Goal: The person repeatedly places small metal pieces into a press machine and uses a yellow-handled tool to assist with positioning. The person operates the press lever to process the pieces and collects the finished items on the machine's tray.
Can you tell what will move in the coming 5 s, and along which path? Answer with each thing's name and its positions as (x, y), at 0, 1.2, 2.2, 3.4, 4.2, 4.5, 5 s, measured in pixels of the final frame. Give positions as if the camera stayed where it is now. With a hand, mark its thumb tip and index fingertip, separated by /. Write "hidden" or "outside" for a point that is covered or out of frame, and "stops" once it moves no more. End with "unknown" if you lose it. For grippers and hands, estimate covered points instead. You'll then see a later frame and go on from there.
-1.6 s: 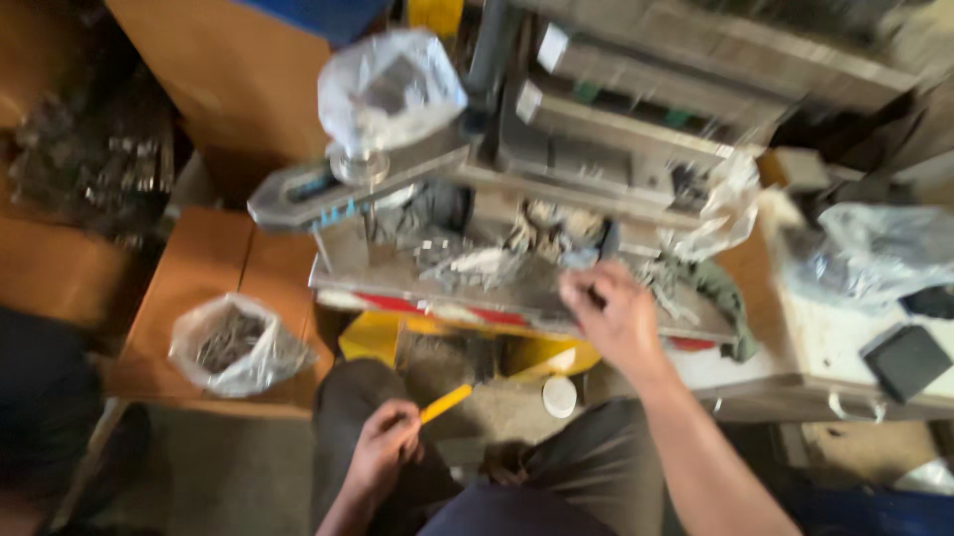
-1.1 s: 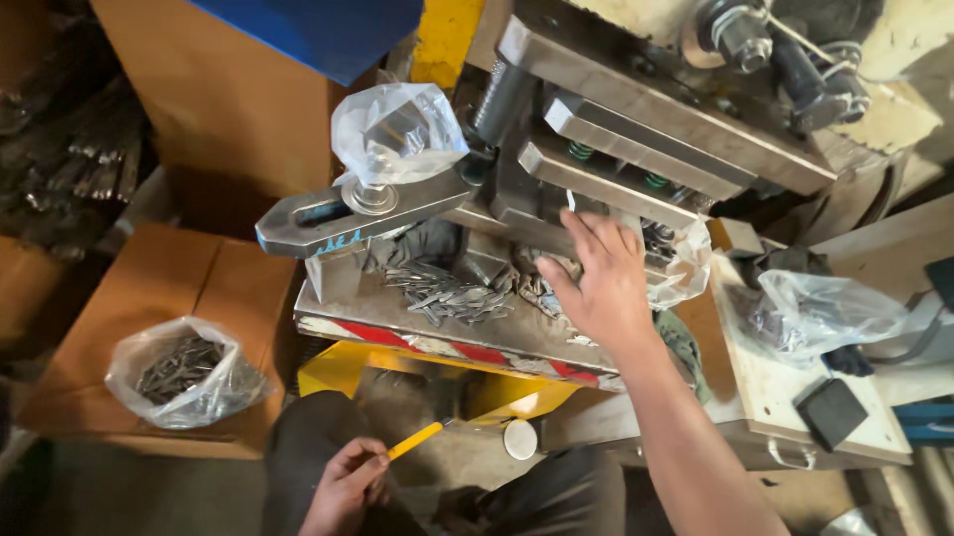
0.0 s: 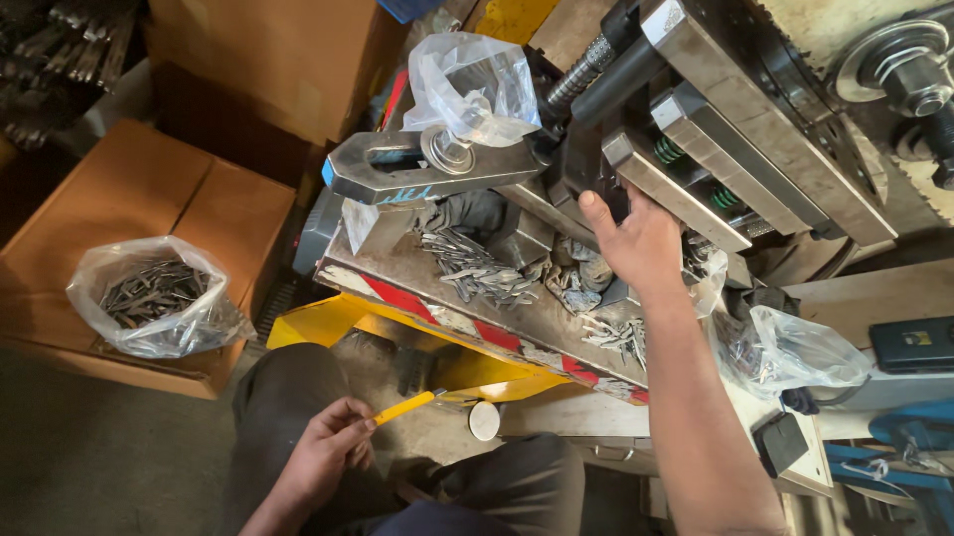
yellow-handled tool: (404, 408) (402, 409) (403, 414) (409, 417) (454, 382) (620, 254) (629, 246)
left hand: (369, 423)/(368, 424) (366, 425)/(366, 424) (366, 432)/(368, 430) (372, 433)/(375, 430) (406, 414)/(410, 408) (589, 272)/(586, 265) (613, 246)/(616, 242)
right hand: (581, 199)/(622, 167) (594, 222)/(631, 178) (574, 234)/(628, 174) (586, 222)/(636, 179) outside/(623, 506) outside/(678, 530) (700, 420)/(674, 408)

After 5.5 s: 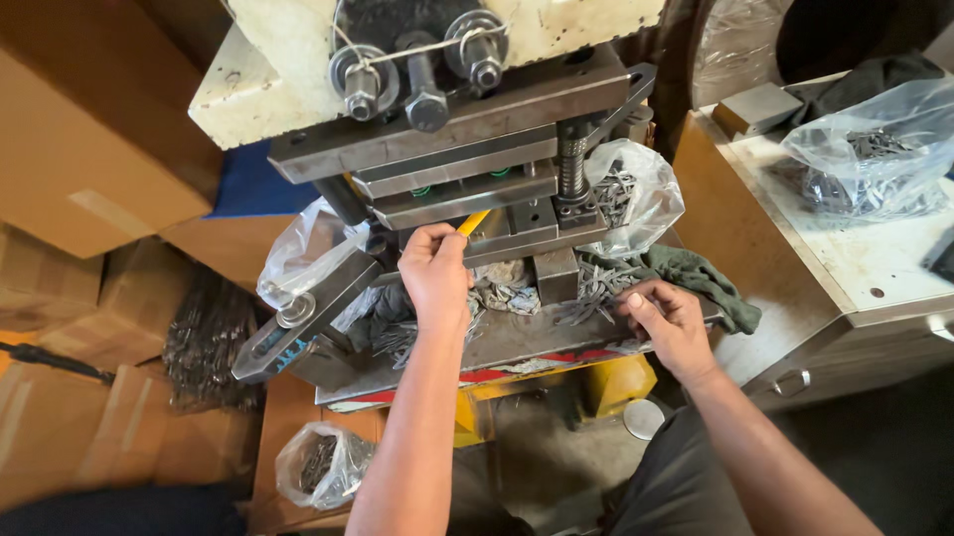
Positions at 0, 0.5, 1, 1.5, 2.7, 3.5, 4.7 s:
yellow-handled tool: (473, 223) (473, 225) (476, 223) (441, 221) (442, 229) (442, 225) (454, 224)
left hand: (460, 237)/(459, 235) (463, 233)/(460, 229) (461, 239)/(459, 233) (430, 231)/(429, 227) (425, 236)/(426, 234) (427, 230)/(427, 230) (438, 235)/(437, 231)
right hand: (636, 300)/(626, 304) (632, 302)/(625, 302) (626, 301)/(621, 303) (495, 265)/(503, 194) (519, 255)/(527, 209) (604, 202)/(614, 201) (612, 259)/(627, 232)

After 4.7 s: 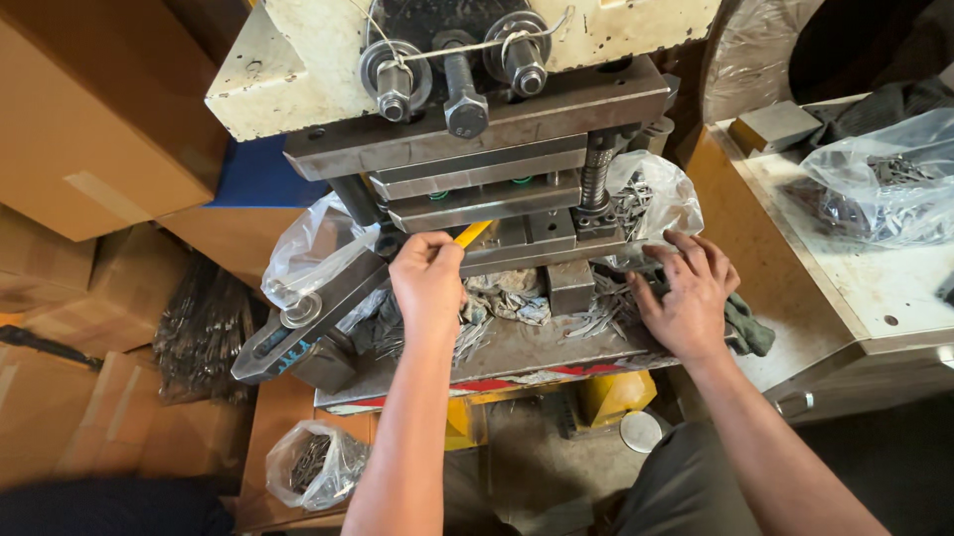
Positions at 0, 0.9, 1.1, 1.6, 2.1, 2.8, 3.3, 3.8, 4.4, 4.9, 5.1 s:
yellow-handled tool: (473, 234) (517, 280) (502, 429) (478, 470) (476, 469) (488, 431) (501, 434) (509, 432) (501, 432) (491, 439) (495, 443)
left hand: (456, 244)/(455, 240) (490, 304)/(493, 306) (465, 451)/(465, 450) (450, 490)/(448, 483) (452, 489)/(449, 483) (465, 452)/(465, 450) (480, 455)/(478, 454) (489, 453)/(487, 450) (483, 452)/(483, 451) (469, 458)/(469, 455) (471, 462)/(471, 458)
right hand: (630, 277)/(647, 250) (622, 281)/(639, 249) (569, 310)/(579, 253) (489, 266)/(505, 211) (519, 242)/(515, 235) (477, 262)/(499, 199) (460, 246)/(493, 185) (463, 236)/(484, 161) (454, 237)/(485, 165) (494, 282)/(498, 235) (546, 343)/(550, 317)

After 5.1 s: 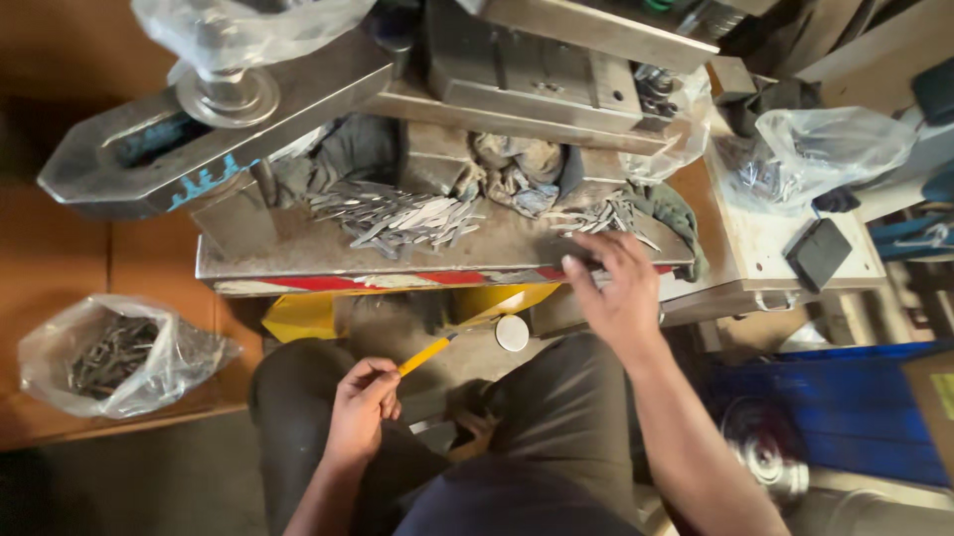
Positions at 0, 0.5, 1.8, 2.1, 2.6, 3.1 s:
small thin metal strip: hidden hidden hidden hidden (556, 228) (601, 220)
right hand: (567, 256)/(577, 229) (511, 280)/(537, 238) (545, 245)/(543, 238) (528, 274)/(537, 242) (544, 251)/(548, 240) (579, 214)/(577, 208)

